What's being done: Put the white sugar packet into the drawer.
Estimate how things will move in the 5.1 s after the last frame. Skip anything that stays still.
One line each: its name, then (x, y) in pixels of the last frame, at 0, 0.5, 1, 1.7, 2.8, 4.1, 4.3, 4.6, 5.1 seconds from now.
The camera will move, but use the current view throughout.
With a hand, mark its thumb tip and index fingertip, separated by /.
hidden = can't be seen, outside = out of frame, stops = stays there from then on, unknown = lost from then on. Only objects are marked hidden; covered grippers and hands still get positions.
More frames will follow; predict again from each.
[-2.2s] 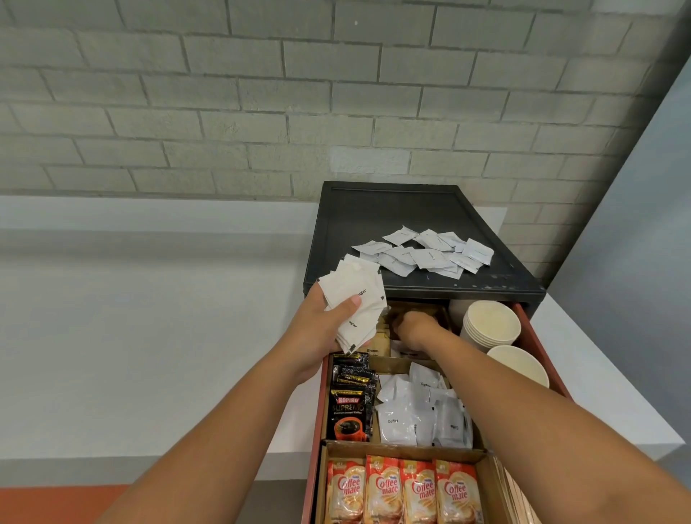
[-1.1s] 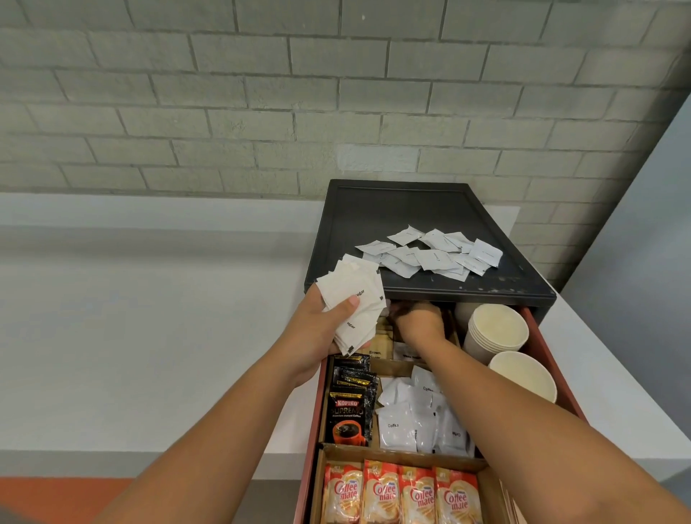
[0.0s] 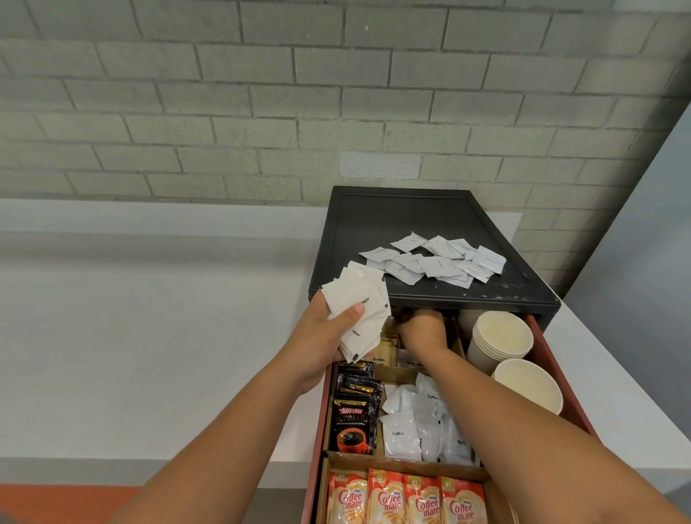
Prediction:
stack of white sugar packets: (358, 309) (358, 308) (358, 309) (354, 312) (359, 323) (360, 309) stops
small bunch of white sugar packets: hidden hidden hidden (379, 297) (358, 305) (430, 301) (408, 337) (414, 347) (410, 356)
left hand: (361, 304)/(354, 282) (360, 304)/(353, 281) (361, 303)/(352, 279) (358, 299)/(357, 284) (374, 312)/(361, 283) (368, 310)/(349, 277) stops
right hand: (402, 320)/(406, 323) (402, 324)/(402, 326) (399, 330)/(394, 339) (383, 283)/(388, 283) (354, 294)/(323, 278) (441, 296)/(423, 284) (425, 336)/(414, 320) (427, 349)/(431, 333) (416, 360)/(412, 341)

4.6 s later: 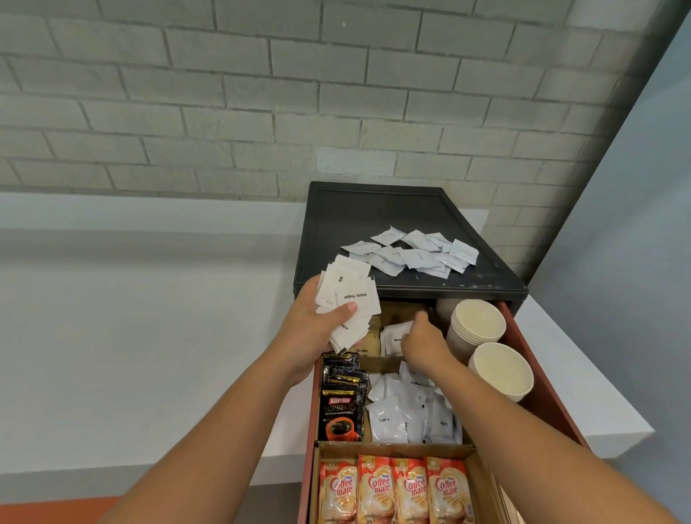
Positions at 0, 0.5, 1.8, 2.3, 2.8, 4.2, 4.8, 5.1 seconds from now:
small bunch of white sugar packets: hidden hidden (362, 297) (377, 284) (355, 288) (401, 347) stops
right hand: (408, 338)/(411, 323) (398, 349)/(393, 332) (376, 286)/(384, 289) (389, 277)/(386, 271) (357, 279)/(354, 261) (426, 349)/(418, 330) (423, 374)/(421, 361) (421, 359)/(417, 346)

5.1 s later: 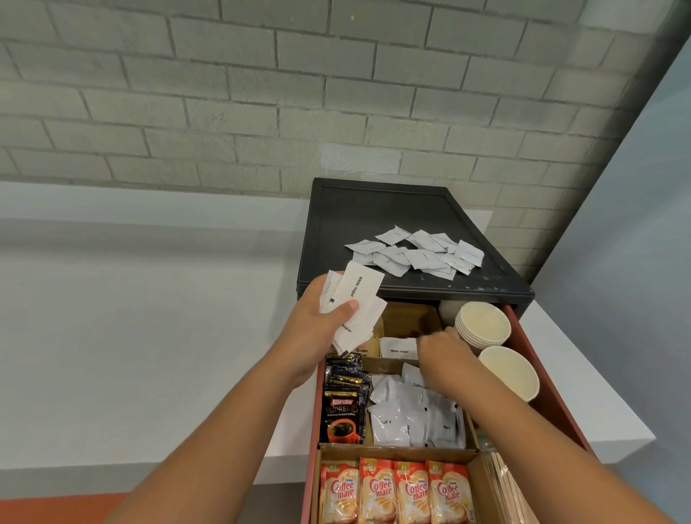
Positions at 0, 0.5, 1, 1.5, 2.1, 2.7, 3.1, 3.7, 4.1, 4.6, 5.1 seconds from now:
small bunch of white sugar packets: (362, 283) (365, 285) (382, 293) (364, 306) (376, 313) (415, 333) (399, 348) (399, 348) (396, 348) (393, 347) (405, 351)
left hand: (357, 296)/(340, 268) (362, 297)/(348, 270) (349, 286)/(345, 270) (352, 338)/(354, 274) (360, 337)/(358, 278) (357, 331)/(353, 274) stops
right hand: (424, 361)/(419, 347) (384, 273)/(383, 266) (376, 273)/(375, 249) (351, 295)/(351, 273) (356, 308)/(350, 286) (425, 342)/(413, 316) (427, 355)/(414, 323) (426, 365)/(425, 348) (412, 377)/(406, 357) (411, 351)/(404, 324) (373, 296)/(390, 279)

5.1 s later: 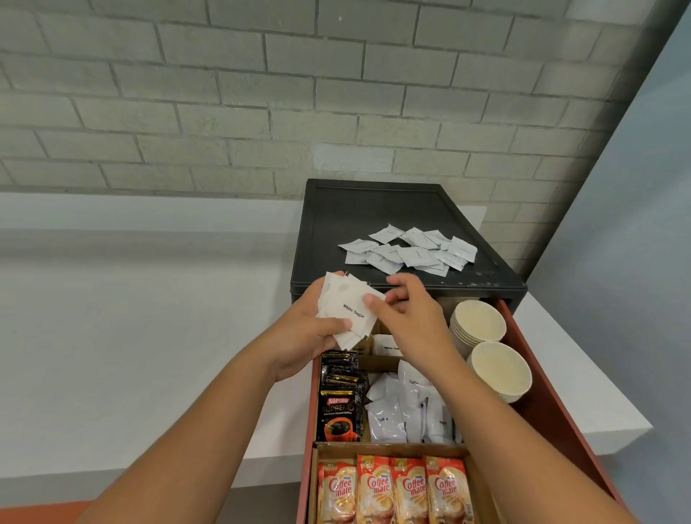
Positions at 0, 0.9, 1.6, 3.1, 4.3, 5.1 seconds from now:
small bunch of white sugar packets: (353, 308) (382, 304) (403, 291) (383, 314) (390, 321) (389, 323)
right hand: (366, 294)/(382, 277) (385, 291)/(375, 296) (402, 281)/(391, 266) (370, 304)/(370, 292) (402, 318)/(415, 309) (398, 327)/(406, 322)

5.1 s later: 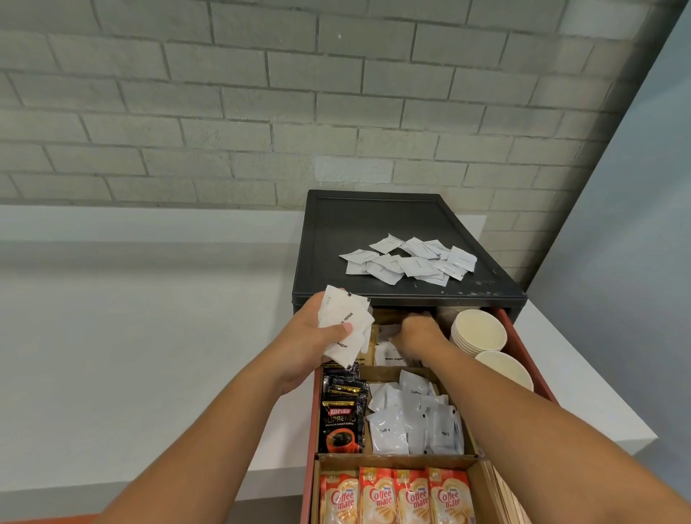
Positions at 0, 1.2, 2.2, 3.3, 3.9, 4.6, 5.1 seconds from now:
stack of white sugar packets: (345, 325) (345, 324) (345, 324) (346, 324) (343, 318) (341, 308) (341, 306)
small bunch of white sugar packets: hidden hidden hidden (370, 311) (358, 322) (358, 325) (353, 330)
left hand: (352, 324)/(342, 291) (352, 324)/(341, 290) (353, 324)/(340, 290) (349, 340)/(353, 295) (343, 337)/(354, 294) (346, 345)/(345, 286) (340, 338)/(342, 284)
right hand: (400, 337)/(407, 332) (407, 337)/(402, 328) (405, 344)/(399, 328) (388, 301)/(385, 302) (356, 324)/(345, 294) (347, 332)/(359, 308) (350, 330)/(357, 312)

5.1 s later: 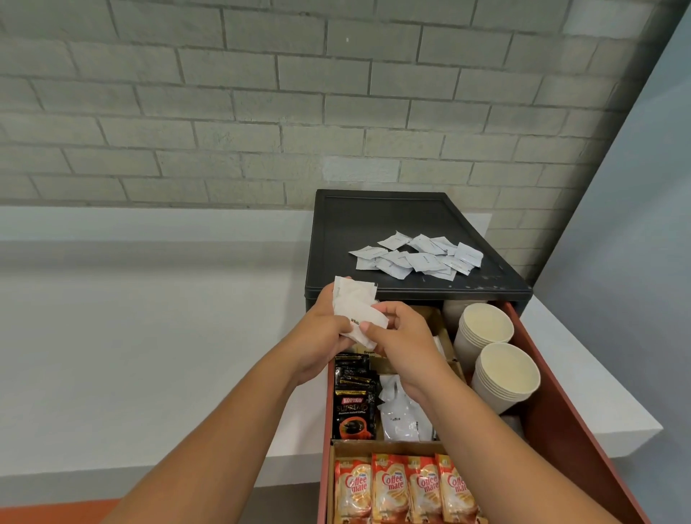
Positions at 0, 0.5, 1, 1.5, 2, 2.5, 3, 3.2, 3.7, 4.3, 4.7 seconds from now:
stack of white sugar packets: (352, 299) (349, 299) (343, 293) (344, 294) (344, 295) (344, 295) (341, 291) (339, 293) (343, 298) (352, 299) (352, 308)
small bunch of white sugar packets: (365, 322) (374, 322) (410, 324) (399, 324) (394, 326) (396, 326) (393, 327) (392, 327) (389, 327) hidden hidden
small bunch of white sugar packets: hidden hidden (347, 299) (349, 300) (349, 300) (350, 301) (356, 303) (353, 304) (392, 297) (384, 313) (404, 313)
left hand: (351, 330)/(353, 278) (349, 304)/(356, 285) (336, 290)/(332, 271) (338, 291)/(331, 274) (341, 293)/(331, 274) (340, 294)/(330, 274) (345, 292)/(338, 277) (338, 298)/(341, 280) (340, 307)/(345, 283) (352, 298)/(357, 284) (359, 313)/(352, 279)
right hand: (361, 322)/(368, 304) (371, 326)/(373, 311) (417, 326)/(414, 315) (403, 324)/(409, 318) (411, 330)/(402, 318) (411, 323)/(411, 313) (356, 306)/(362, 300) (370, 303)/(371, 302) (408, 298)/(408, 297) (382, 309)/(379, 301) (402, 313)/(399, 296)

